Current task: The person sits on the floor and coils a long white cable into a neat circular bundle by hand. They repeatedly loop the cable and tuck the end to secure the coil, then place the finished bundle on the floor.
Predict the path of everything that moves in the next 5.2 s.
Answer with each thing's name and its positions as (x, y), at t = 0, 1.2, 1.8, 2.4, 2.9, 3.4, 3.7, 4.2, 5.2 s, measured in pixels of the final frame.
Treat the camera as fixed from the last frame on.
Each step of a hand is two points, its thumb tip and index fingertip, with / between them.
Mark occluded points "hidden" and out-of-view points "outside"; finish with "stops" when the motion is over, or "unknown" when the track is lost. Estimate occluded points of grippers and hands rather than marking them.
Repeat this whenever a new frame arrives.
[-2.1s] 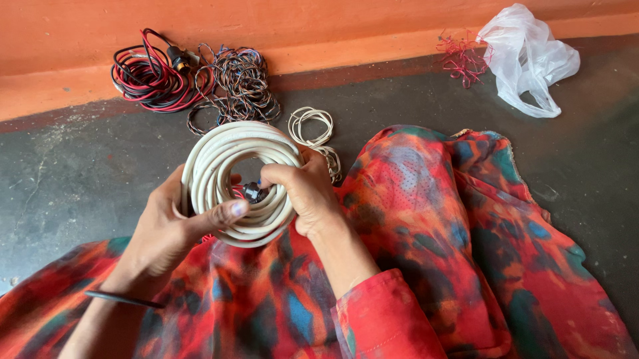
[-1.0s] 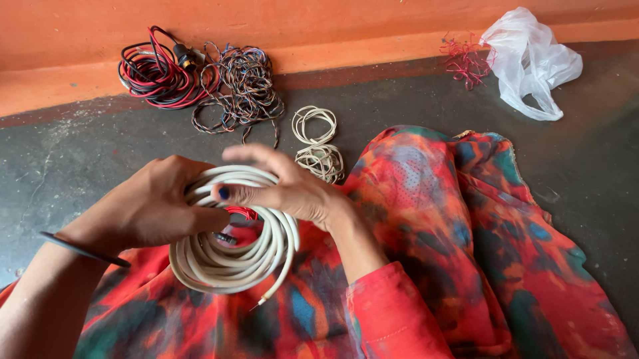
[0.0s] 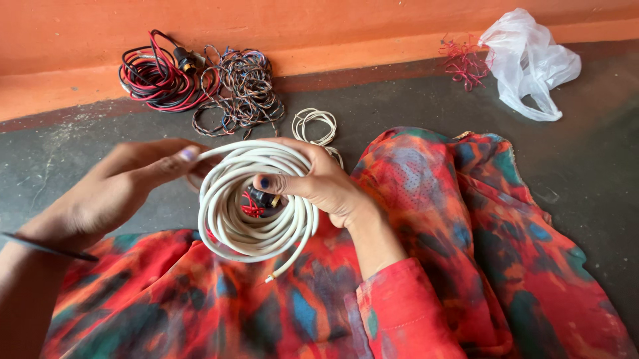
thick white cable coil: (257, 201) (242, 193) (231, 201) (237, 230) (272, 190) (268, 170) (255, 182) (259, 179) (268, 171)
left hand: (189, 156)/(214, 162) (239, 187)/(237, 180) (218, 198)/(206, 189) (238, 212)/(229, 187) (218, 182)/(237, 182) (150, 189)/(166, 145) (187, 190)/(185, 152) (139, 180)/(155, 155) (215, 165)/(218, 143)
right hand: (259, 184)/(251, 149) (249, 166)/(253, 144) (252, 187)/(251, 153) (221, 219)/(219, 185) (266, 165)/(275, 140) (278, 138)/(278, 139) (257, 151)/(257, 140) (270, 149)/(270, 137) (283, 139)/(283, 145)

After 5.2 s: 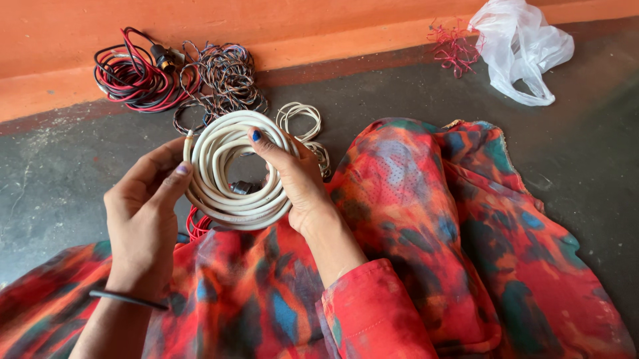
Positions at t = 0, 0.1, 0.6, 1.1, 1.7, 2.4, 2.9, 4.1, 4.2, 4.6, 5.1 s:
thick white cable coil: (241, 171) (242, 169) (261, 139) (297, 103) (315, 67) (332, 41) (331, 27) (333, 27) (334, 26) (337, 27) (344, 21)
left hand: (183, 167)/(186, 144) (184, 164)/(184, 143) (207, 127)/(207, 109) (261, 84)/(257, 69) (302, 60)/(292, 38) (320, 34)/(316, 27) (316, 29)/(308, 23) (321, 35)/(300, 30) (319, 33)/(299, 29) (310, 30)/(295, 29) (338, 4)/outside
right hand: (254, 137)/(256, 143) (253, 134)/(255, 139) (270, 108)/(275, 103) (313, 70)/(309, 70) (329, 36)/(324, 37) (351, 13)/(342, 26) (344, 28)/(344, 44) (334, 54)/(351, 40) (334, 51)/(345, 38) (332, 49)/(338, 41) (336, 53)/(341, 43)

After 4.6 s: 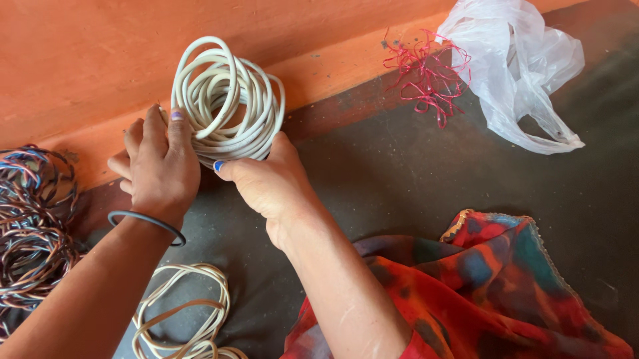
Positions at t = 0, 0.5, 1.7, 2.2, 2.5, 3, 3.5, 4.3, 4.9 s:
thick white cable coil: (228, 105) (233, 103) (241, 111) (240, 109) (241, 109) (237, 105) (237, 104) (235, 99) (229, 98)
left hand: (179, 118)/(159, 109) (208, 83)/(173, 38) (277, 116)/(254, 64) (256, 101)/(256, 63) (257, 98)/(254, 59) (254, 97)/(247, 57) (250, 99)/(243, 55) (247, 94)/(237, 46) (237, 93)/(202, 35)
right hand: (218, 165)/(232, 134) (229, 167)/(240, 136) (247, 189)/(293, 112) (251, 172)/(291, 99) (251, 163)/(288, 94) (257, 153)/(292, 93) (256, 156)/(289, 105) (246, 162)/(298, 106) (228, 163)/(302, 101)

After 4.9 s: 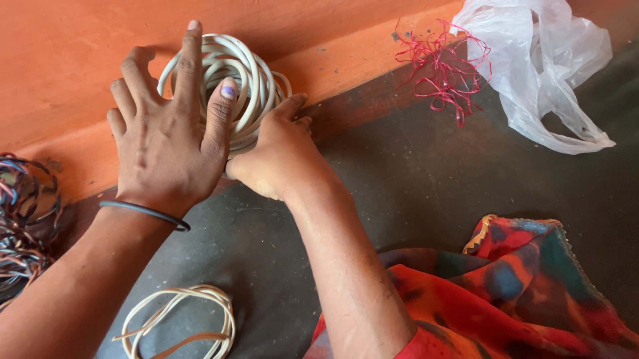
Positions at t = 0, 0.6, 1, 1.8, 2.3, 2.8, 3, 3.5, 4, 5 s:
thin cream wire bundle: (180, 327) (180, 327) (180, 327) (180, 327) (180, 327) (180, 327) (180, 327) (180, 327) outside outside
left hand: (232, 93)/(191, 25) (189, 103)/(118, 28) (123, 138)/(41, 58) (31, 253)/outside (39, 252)/outside outside outside outside outside outside
right hand: (225, 170)/(306, 98) (196, 175)/(314, 47) (120, 136)/(114, 9) (81, 321)/(73, 222) (113, 268)/(114, 222) outside/(114, 290) outside/(176, 280) outside/(209, 294) outside/(212, 332) outside

